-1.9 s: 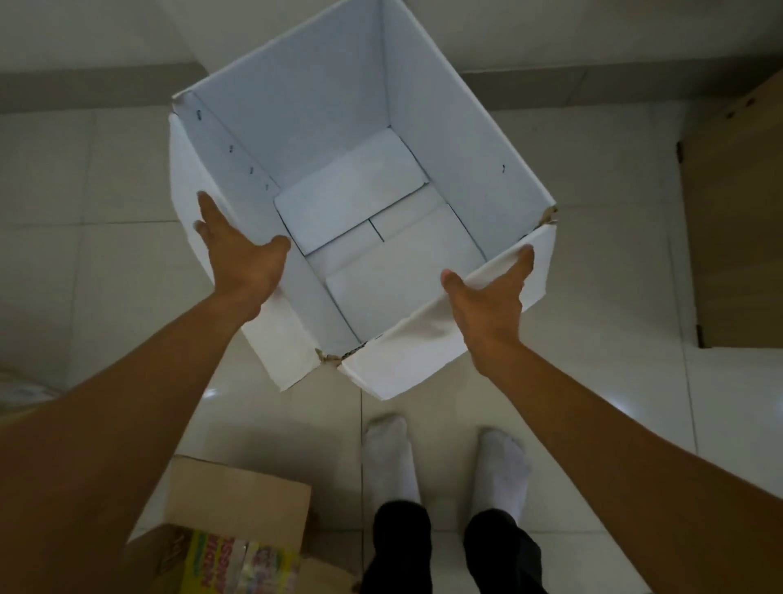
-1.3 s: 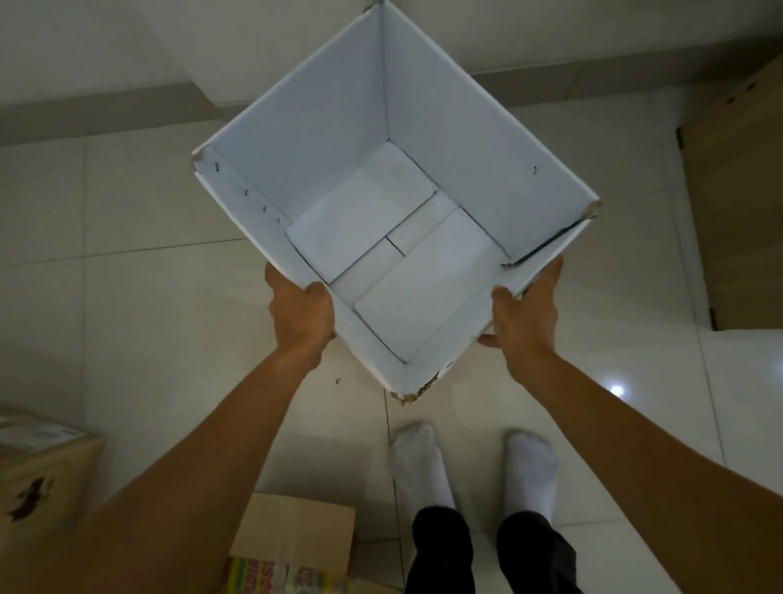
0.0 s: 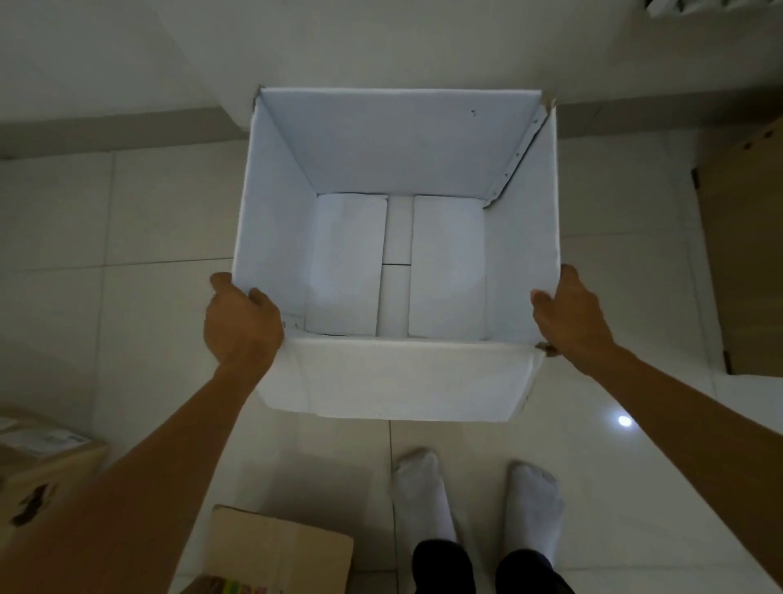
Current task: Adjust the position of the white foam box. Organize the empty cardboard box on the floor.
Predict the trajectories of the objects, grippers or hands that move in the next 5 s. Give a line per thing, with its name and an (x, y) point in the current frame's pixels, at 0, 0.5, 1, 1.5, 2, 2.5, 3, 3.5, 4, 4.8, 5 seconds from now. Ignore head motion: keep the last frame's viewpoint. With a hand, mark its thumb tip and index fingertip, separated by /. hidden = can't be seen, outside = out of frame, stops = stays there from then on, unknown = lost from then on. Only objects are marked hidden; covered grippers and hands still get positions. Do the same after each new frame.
large white box: (395, 251) (405, 245) (406, 237) (410, 199) stops
empty brown cardboard box: (43, 472) (43, 472) (43, 472) (43, 472) (43, 472) (43, 472) (43, 472) (0, 479) outside outside outside
left hand: (247, 289)/(227, 287) (246, 297)/(235, 302) (274, 348)/(228, 319) outside outside outside outside outside outside outside outside
right hand: (538, 288)/(551, 275) (544, 270)/(553, 258) (519, 304)/(563, 242) outside/(519, 531) outside outside outside outside outside outside outside

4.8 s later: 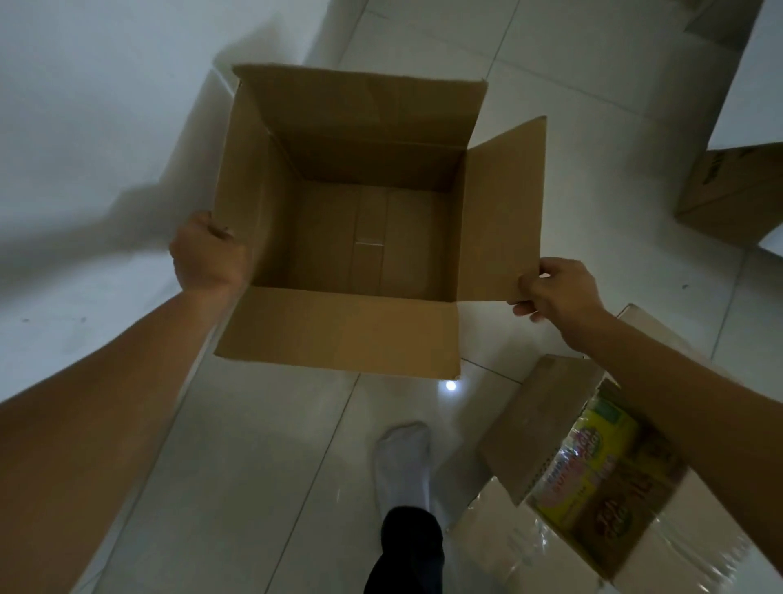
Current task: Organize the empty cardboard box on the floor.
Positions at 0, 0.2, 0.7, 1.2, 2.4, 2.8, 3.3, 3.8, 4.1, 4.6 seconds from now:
empty brown cardboard box: (369, 223) (371, 224) (375, 226) (378, 228) (603, 412) stops
small cardboard box with yellow printed interior: (606, 472) (606, 472) (606, 472) (606, 472) (606, 472) (582, 454) (601, 460) (611, 467) (602, 463) (596, 466)
left hand: (219, 234)/(228, 232) (220, 218)/(226, 219) (223, 221)/(224, 216) (218, 219)/(221, 215) (547, 562)/(491, 571) (524, 547)/(497, 552) (527, 488)/(519, 484) (543, 459)/(548, 443) (535, 447)/(541, 430) (535, 452)/(509, 409)
right hand: (525, 279)/(516, 272) (511, 309)/(504, 302) (516, 308)/(504, 305) (507, 310)/(504, 314) (693, 415)/(707, 372) (700, 400)/(722, 360) (771, 480)/(759, 469) (767, 562)/(750, 543) (757, 566)/(744, 549) outside

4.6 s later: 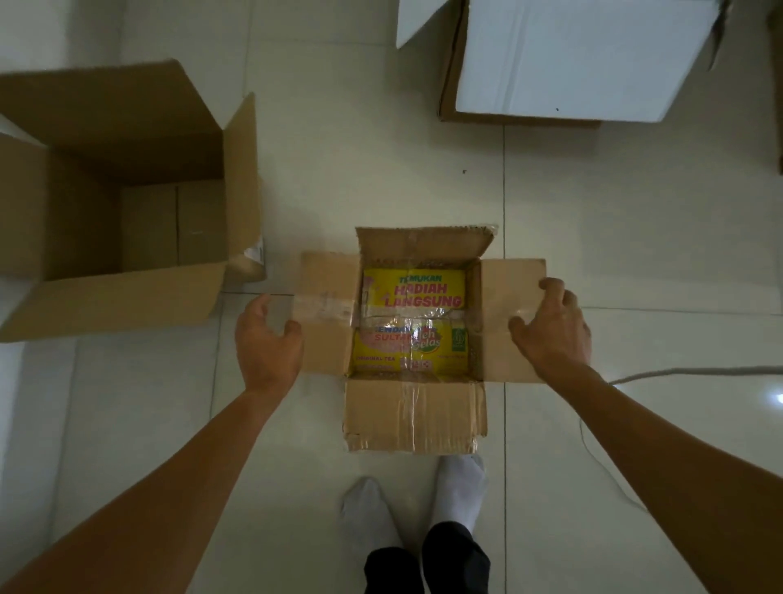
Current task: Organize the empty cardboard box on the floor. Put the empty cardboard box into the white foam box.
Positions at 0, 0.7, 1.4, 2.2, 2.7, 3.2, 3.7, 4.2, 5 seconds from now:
empty brown cardboard box: (137, 206) (137, 206) (149, 210) (139, 185) (438, 143) outside outside outside outside
left hand: (292, 322)/(267, 298) (41, 278)/(16, 268) outside outside (113, 109)/(90, 158) outside outside outside outside
right hand: (513, 321)/(541, 284) (236, 244)/(270, 221) (215, 202)/(228, 201) (257, 143)/(268, 149) outside outside outside outside outside

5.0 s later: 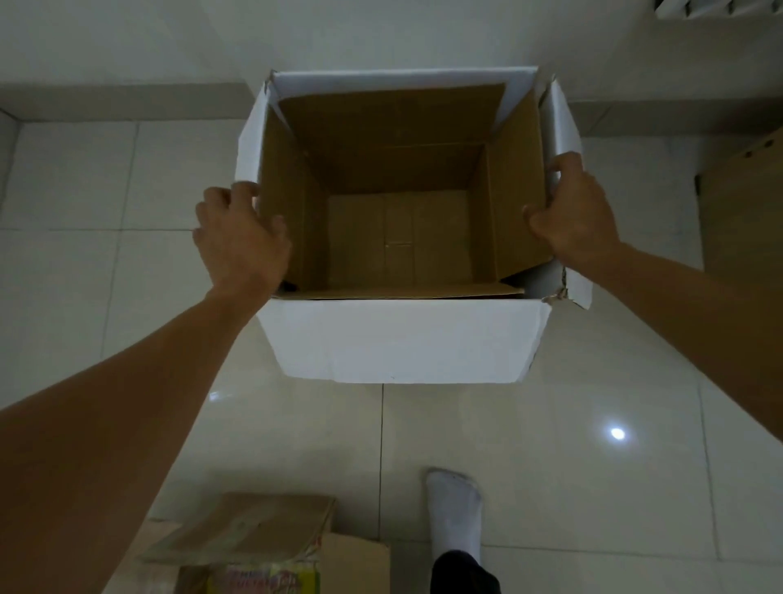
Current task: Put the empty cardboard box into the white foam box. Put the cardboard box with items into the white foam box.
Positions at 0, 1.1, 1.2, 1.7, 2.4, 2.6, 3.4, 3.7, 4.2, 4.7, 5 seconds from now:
small cardboard box with yellow printed interior: (257, 554) (257, 554) (257, 554) (257, 554) (266, 568) (268, 563) outside outside outside (424, 231) (410, 138)
left hand: (275, 213)/(247, 185) (272, 312)/(232, 274) (257, 350)/(218, 310) outside outside outside outside outside outside outside (162, 92)/(159, 165)
right hand: (524, 205)/(548, 169) (474, 292)/(476, 255) (454, 325)/(456, 290) outside/(392, 592) outside outside outside outside outside outside (669, 94)/(651, 98)

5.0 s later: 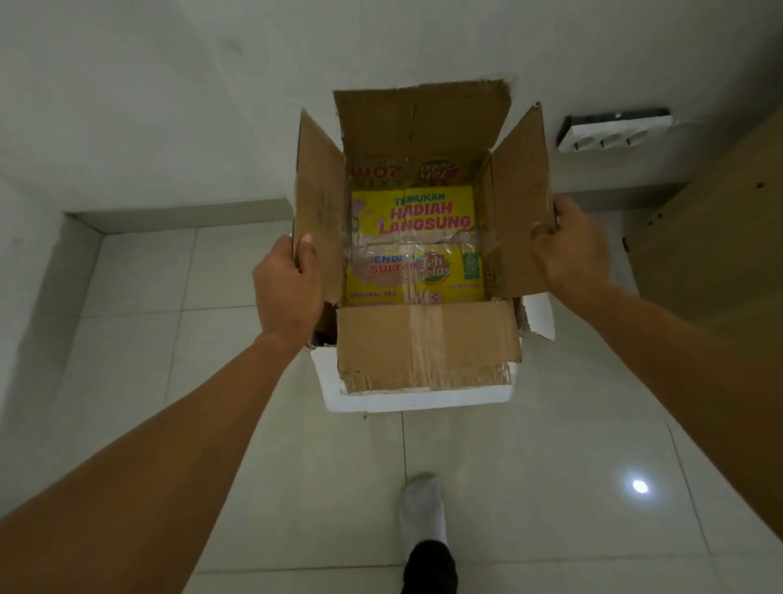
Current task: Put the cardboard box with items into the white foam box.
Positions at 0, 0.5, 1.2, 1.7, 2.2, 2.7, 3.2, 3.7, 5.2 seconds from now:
large white box: (422, 397) (422, 397) (422, 397) (422, 397) (422, 397) (422, 397) (422, 397) (422, 397) (419, 278)
small cardboard box with yellow printed interior: (418, 242) (407, 272) (404, 275) (403, 276) (403, 276) (404, 282) (403, 285) (404, 284) (411, 286)
left hand: (303, 237)/(304, 271) (322, 280)/(323, 304) (338, 285)/(312, 278) (379, 335)/(329, 289) (348, 306)/(328, 284) (404, 323)/(385, 349) (419, 322)/(392, 329) (408, 323)/(361, 285) (324, 323)/(316, 324)
right hand: (543, 220)/(539, 219) (497, 256)/(496, 256) (479, 281)/(486, 251) (477, 322)/(480, 316) (498, 311)/(493, 280) (445, 304)/(443, 301) (433, 272)/(436, 272) (433, 279)/(429, 252) (508, 319)/(529, 278)

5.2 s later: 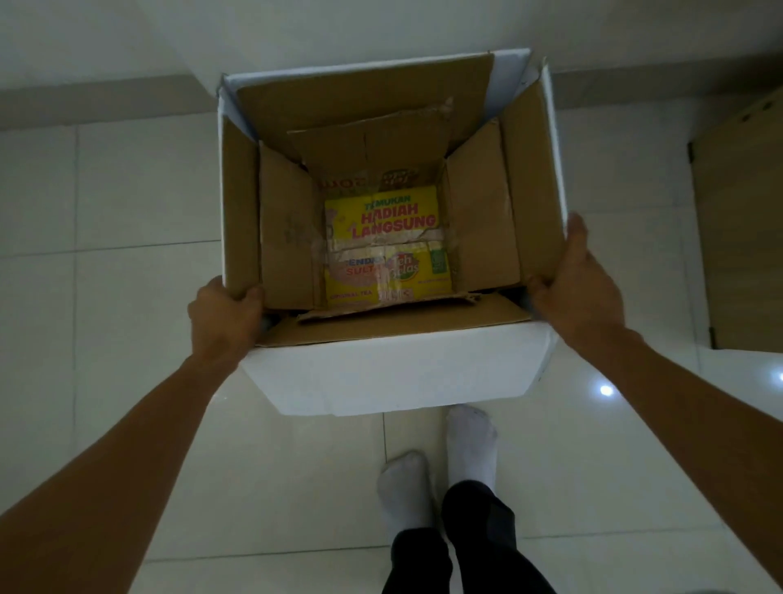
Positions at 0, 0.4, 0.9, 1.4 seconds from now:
large white box: (391, 235) (437, 255) (607, 271) (723, 254)
empty brown cardboard box: (389, 198) (428, 216) (583, 223) (694, 211)
small cardboard box with yellow printed interior: (387, 224) (427, 240) (574, 251) (672, 235)
left hand: (250, 287)/(241, 286) (300, 310)/(294, 307) (459, 315)/(459, 314) (562, 287)/(567, 286)
right hand: (534, 279)/(575, 213) (588, 278)/(606, 267) (752, 302)/(773, 276) outside

